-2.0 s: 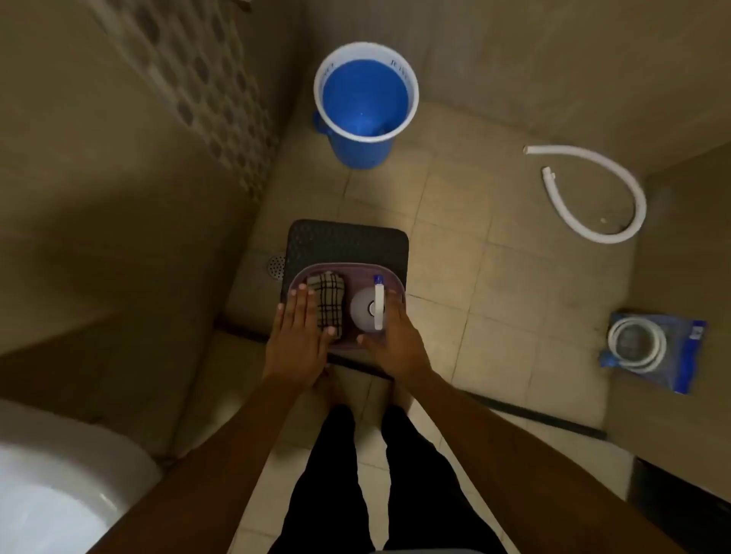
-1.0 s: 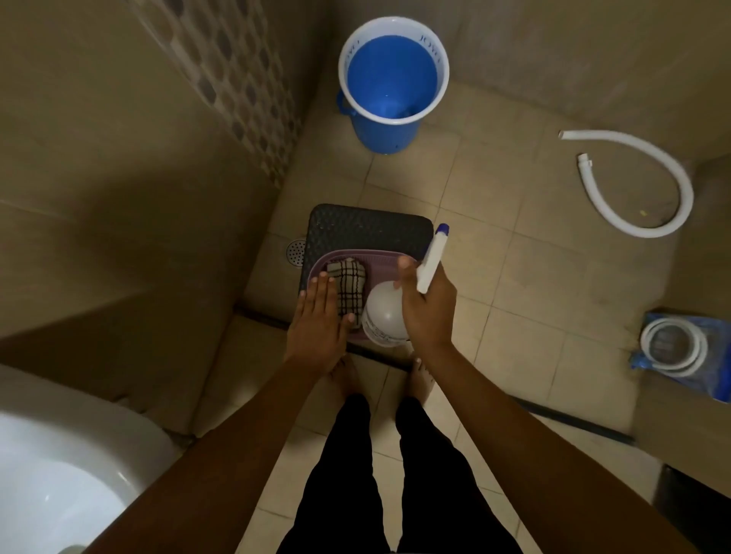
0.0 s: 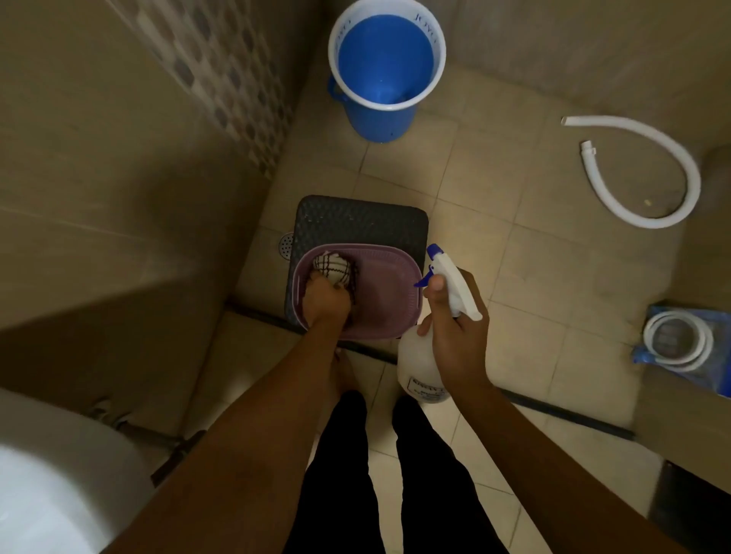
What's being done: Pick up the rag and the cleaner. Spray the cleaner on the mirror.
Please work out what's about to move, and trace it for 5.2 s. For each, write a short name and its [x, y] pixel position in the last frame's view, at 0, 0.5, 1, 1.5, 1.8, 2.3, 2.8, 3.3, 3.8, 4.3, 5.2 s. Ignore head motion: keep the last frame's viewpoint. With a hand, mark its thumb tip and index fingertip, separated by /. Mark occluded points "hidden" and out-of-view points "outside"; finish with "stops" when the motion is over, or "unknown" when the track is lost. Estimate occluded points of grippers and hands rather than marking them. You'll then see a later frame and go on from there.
checked cloth rag: [332, 271] [323, 294] [307, 293] [279, 356] [116, 538] hidden hidden hidden hidden hidden hidden
white spray bottle with blue nozzle: [432, 337] [415, 335] [404, 387] [447, 522] outside hidden hidden hidden hidden hidden hidden
left hand: [334, 286]/[322, 276] [291, 282]/[318, 268] [287, 256]/[321, 247] [226, 333]/[274, 285] outside/[92, 432] unknown
right hand: [441, 272]/[442, 259] [425, 274]/[425, 254] [390, 304]/[387, 269] [350, 413]/[347, 410] unknown

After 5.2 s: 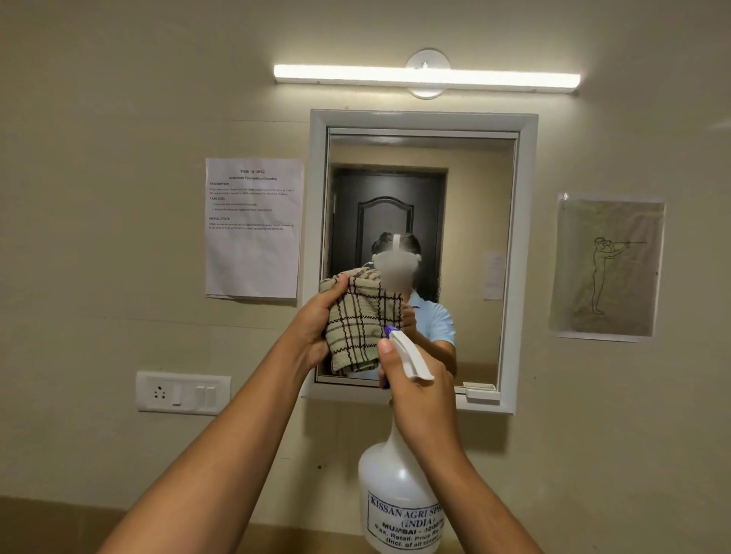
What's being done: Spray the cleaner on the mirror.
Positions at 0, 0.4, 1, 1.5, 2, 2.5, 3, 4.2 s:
checked cloth rag: [362, 321] [354, 314] [359, 333] [347, 339] [326, 375] [336, 358] [345, 341] [282, 369]
white spray bottle with blue nozzle: [404, 455] [393, 468] [394, 465] [412, 483] [450, 374] [519, 259] [490, 244] [364, 284]
left hand: [349, 279]/[369, 286] [339, 271]/[359, 278] [345, 291]/[369, 299] [329, 295]/[357, 298] [307, 328]/[335, 326] unknown
right hand: [387, 336]/[383, 368] [369, 347]/[371, 385] [379, 340]/[371, 367] [402, 363]/[403, 406] [448, 268]/[437, 299] [527, 155]/[513, 192] [498, 147]/[502, 176] [343, 188]/[348, 222]

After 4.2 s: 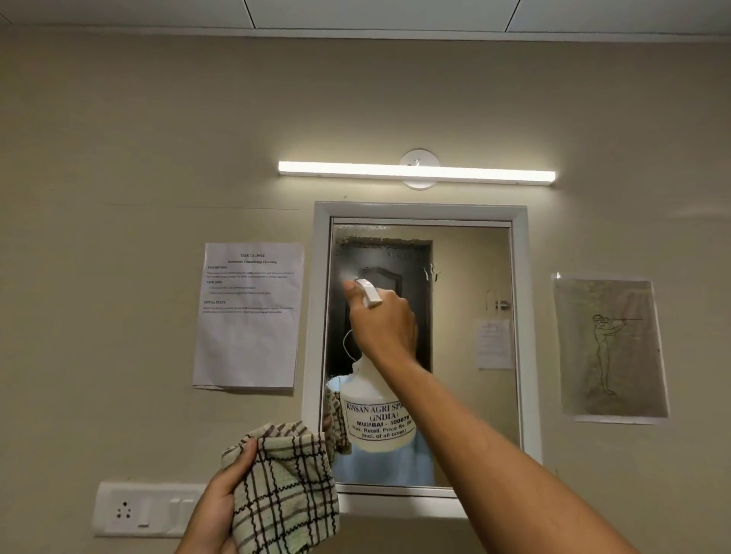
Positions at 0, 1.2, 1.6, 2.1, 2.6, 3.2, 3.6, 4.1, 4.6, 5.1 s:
checked cloth rag: [284, 489] [372, 523] [289, 542] [328, 548] outside outside outside outside outside outside
white spray bottle with blue nozzle: [376, 379] [513, 477] [384, 486] [465, 523] outside outside outside outside outside outside
left hand: [261, 435]/[291, 430] [347, 456]/[378, 454] [265, 475]/[300, 478] [301, 476]/[338, 483] [355, 489]/[390, 498] [244, 515]/[282, 524] [236, 522]/[272, 532] [306, 520]/[342, 532] [322, 532]/[357, 545] outside
right hand: [352, 280]/[357, 312] [480, 356]/[476, 381] [360, 366]/[362, 400] [440, 396]/[438, 417] [543, 463]/[540, 487] [371, 449]/[371, 473] [353, 488]/[357, 513] [471, 494]/[469, 518] [494, 544]/outside outside

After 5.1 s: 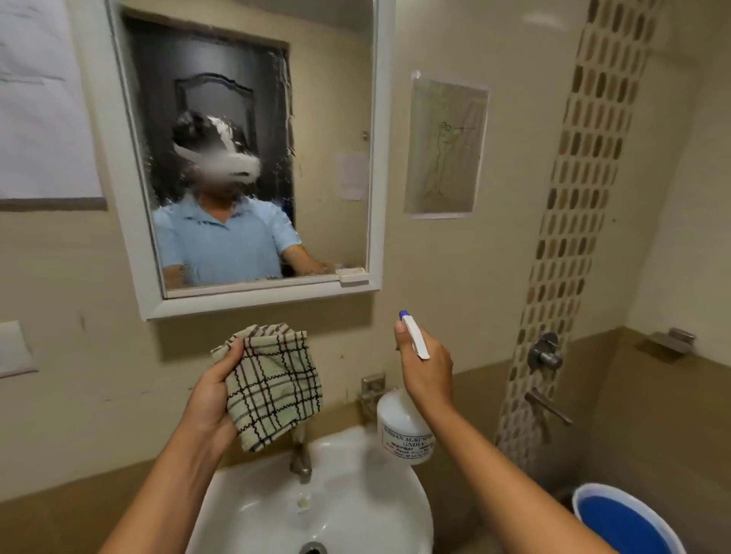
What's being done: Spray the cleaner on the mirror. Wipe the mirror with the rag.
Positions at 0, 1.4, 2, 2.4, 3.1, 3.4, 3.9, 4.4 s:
checked cloth rag: [272, 385] [559, 528] outside outside [564, 518] [546, 467] [441, 387] [319, 345]
white spray bottle with blue nozzle: [407, 402] outside outside outside outside outside hidden hidden
left hand: [243, 341]/[279, 346] [539, 487]/[565, 498] [529, 523]/[551, 531] [520, 528]/[543, 538] [550, 480]/[576, 498] [546, 431]/[548, 438] [441, 372]/[415, 374] [315, 323]/[292, 311]
right hand: [402, 322]/[408, 353] [633, 553]/outside outside outside [591, 497]/[565, 500] [553, 460]/[535, 453] [449, 383]/[434, 368] [319, 331]/[297, 334]

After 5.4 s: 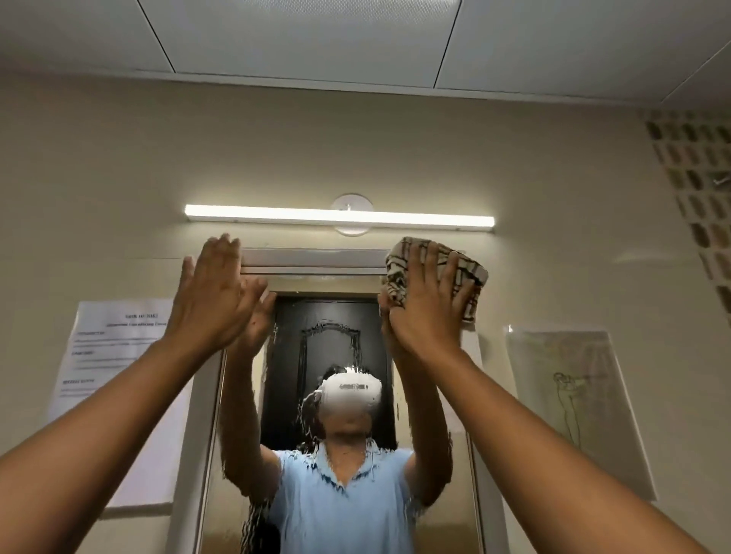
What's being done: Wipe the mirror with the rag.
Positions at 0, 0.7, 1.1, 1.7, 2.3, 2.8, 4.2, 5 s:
checked cloth rag: [435, 282] [428, 285] [303, 290] [273, 295] [438, 303] [378, 315] [290, 323] [371, 378]
left hand: [260, 278]/[234, 240] [254, 289]/[238, 246] [227, 301]/[226, 253] [214, 332]/[211, 287] [217, 346]/[216, 291] [208, 372]/[213, 312] [203, 395]/[209, 338] [210, 433]/[209, 365]
right hand: [386, 290]/[419, 239] [385, 296]/[406, 251] [254, 306]/[273, 258] [225, 324]/[235, 274] [397, 323]/[409, 279] [329, 318]/[357, 275] [241, 341]/[258, 293] [336, 419]/[335, 363]

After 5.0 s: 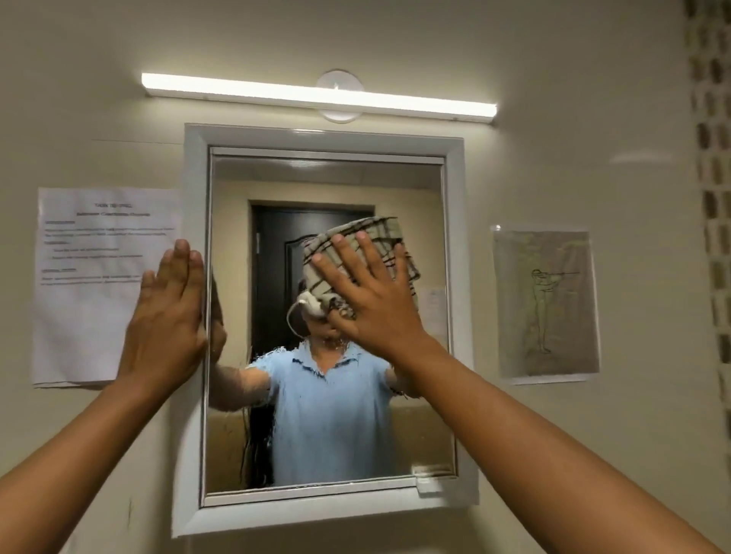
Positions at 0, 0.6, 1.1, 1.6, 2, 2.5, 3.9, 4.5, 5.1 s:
checked cloth rag: [360, 267] [385, 304] [260, 326] [401, 316] [422, 363] [269, 357] [256, 384] [363, 403] [391, 447]
left hand: [203, 314]/[194, 251] [207, 332]/[199, 270] [190, 355]/[188, 296] [202, 378]/[190, 317] [201, 381]/[196, 318] [203, 378]/[194, 326] [185, 414]/[185, 359] [184, 432]/[185, 362] [192, 428]/[186, 364]
right hand: [326, 304]/[324, 253] [330, 318]/[356, 274] [215, 373]/[216, 313] [368, 352]/[368, 300] [371, 380]/[396, 334] [226, 400]/[226, 340] [215, 426]/[211, 369] [340, 450]/[324, 397] [365, 491]/[353, 435]

